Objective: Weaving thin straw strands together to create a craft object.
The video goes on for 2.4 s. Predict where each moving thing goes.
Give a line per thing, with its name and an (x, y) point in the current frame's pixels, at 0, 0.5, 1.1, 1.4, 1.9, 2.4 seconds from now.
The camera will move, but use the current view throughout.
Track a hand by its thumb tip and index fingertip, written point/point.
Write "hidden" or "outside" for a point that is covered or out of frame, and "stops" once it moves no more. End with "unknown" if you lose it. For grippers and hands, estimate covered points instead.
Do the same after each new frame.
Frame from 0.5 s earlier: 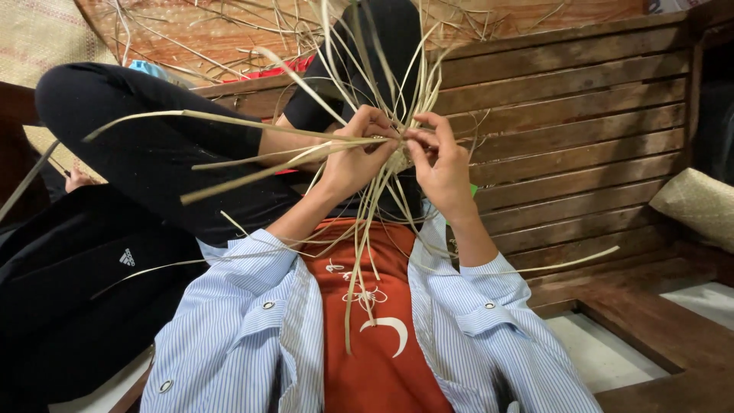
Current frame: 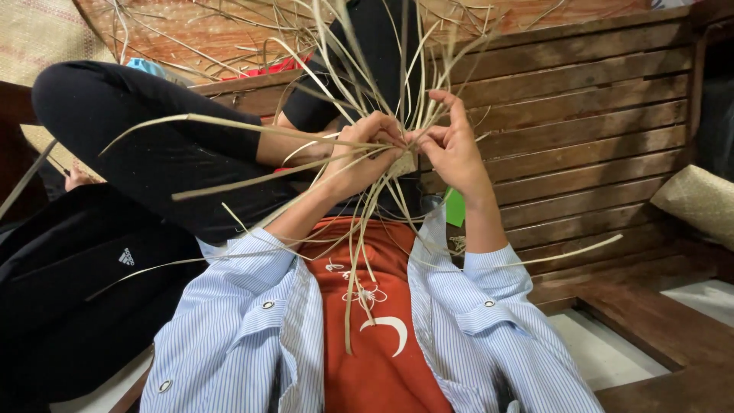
left hand: (399, 152)/(397, 136) (393, 143)/(384, 125) (390, 141)/(377, 120) (392, 141)/(375, 122) (397, 150)/(387, 125) (394, 152)/(388, 125)
right hand: (415, 136)/(434, 92) (391, 175)/(391, 169) (386, 172)/(400, 151) (377, 164)/(394, 151) (400, 138)/(402, 141) (411, 143)/(409, 139)

